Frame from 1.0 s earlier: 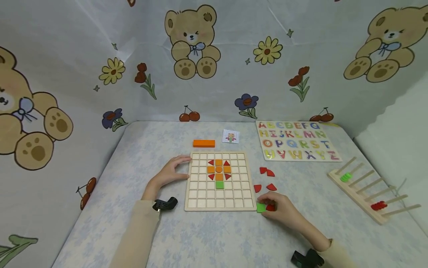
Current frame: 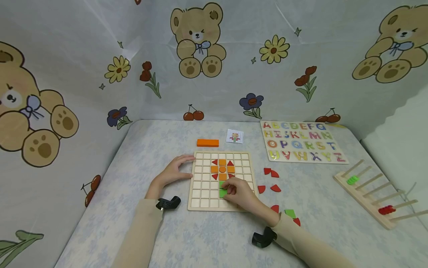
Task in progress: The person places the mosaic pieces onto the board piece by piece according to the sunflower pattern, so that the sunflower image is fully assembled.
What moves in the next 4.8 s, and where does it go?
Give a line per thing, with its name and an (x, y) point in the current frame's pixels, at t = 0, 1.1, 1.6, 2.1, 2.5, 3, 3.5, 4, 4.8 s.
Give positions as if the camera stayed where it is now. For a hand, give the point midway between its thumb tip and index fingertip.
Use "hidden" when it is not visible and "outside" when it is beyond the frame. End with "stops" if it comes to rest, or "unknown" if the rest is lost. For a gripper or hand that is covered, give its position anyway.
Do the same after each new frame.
green square tile: (290, 214) (290, 214) (286, 206) (280, 201) (233, 201) (223, 203) stops
right hand: (225, 194) (288, 210) (285, 205) (280, 201) (235, 202) (223, 203) (235, 197) (263, 185) (262, 186)

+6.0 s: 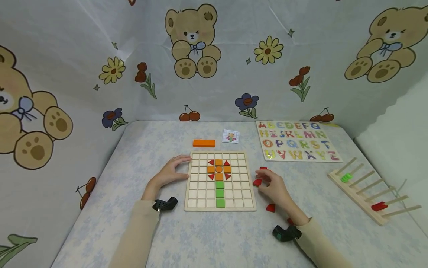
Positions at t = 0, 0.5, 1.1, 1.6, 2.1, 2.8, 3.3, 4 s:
red quarter-circle tile: (257, 182) (229, 185) stops
red quarter-circle tile: (263, 169) (263, 169) (263, 169) (263, 171) (260, 172) (231, 192) stops
right hand: (259, 180) (231, 183) (238, 181) (265, 169) (262, 171) (230, 193) (229, 193) (269, 173)

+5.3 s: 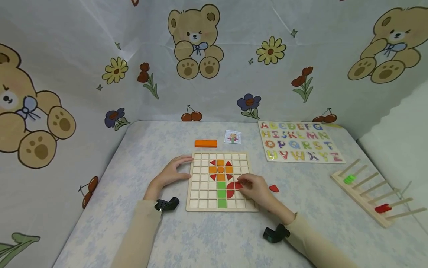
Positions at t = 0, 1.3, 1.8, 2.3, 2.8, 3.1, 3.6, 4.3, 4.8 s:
red quarter-circle tile: (274, 188) (268, 191) (266, 189) (224, 184) (205, 184) stops
right hand: (242, 185) (269, 190) (268, 188) (226, 184) (205, 184) (206, 185) (218, 184) (273, 207) (271, 205)

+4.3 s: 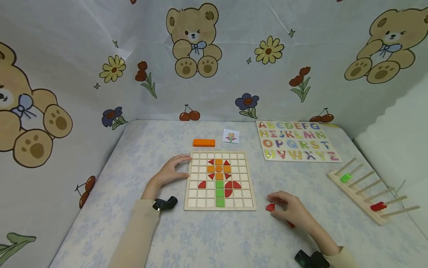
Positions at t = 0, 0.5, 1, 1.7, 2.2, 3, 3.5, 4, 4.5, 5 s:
red quarter-circle tile: (270, 207) (270, 203) (268, 201) (216, 185) (210, 184) stops
red quarter-circle tile: (292, 224) (292, 224) (292, 224) (292, 224) (292, 224) (292, 223) (286, 217) (266, 194) (264, 192) (264, 191)
right hand: (271, 205) (269, 204) (266, 201) (214, 186) (210, 184) (288, 212) (284, 216) (266, 193) (268, 189) (263, 192)

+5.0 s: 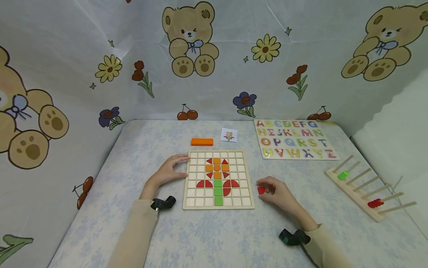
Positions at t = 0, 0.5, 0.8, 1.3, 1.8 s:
red quarter-circle tile: (261, 190) (263, 189) (261, 189) (260, 190) (216, 188)
right hand: (261, 191) (265, 188) (263, 190) (261, 189) (219, 189)

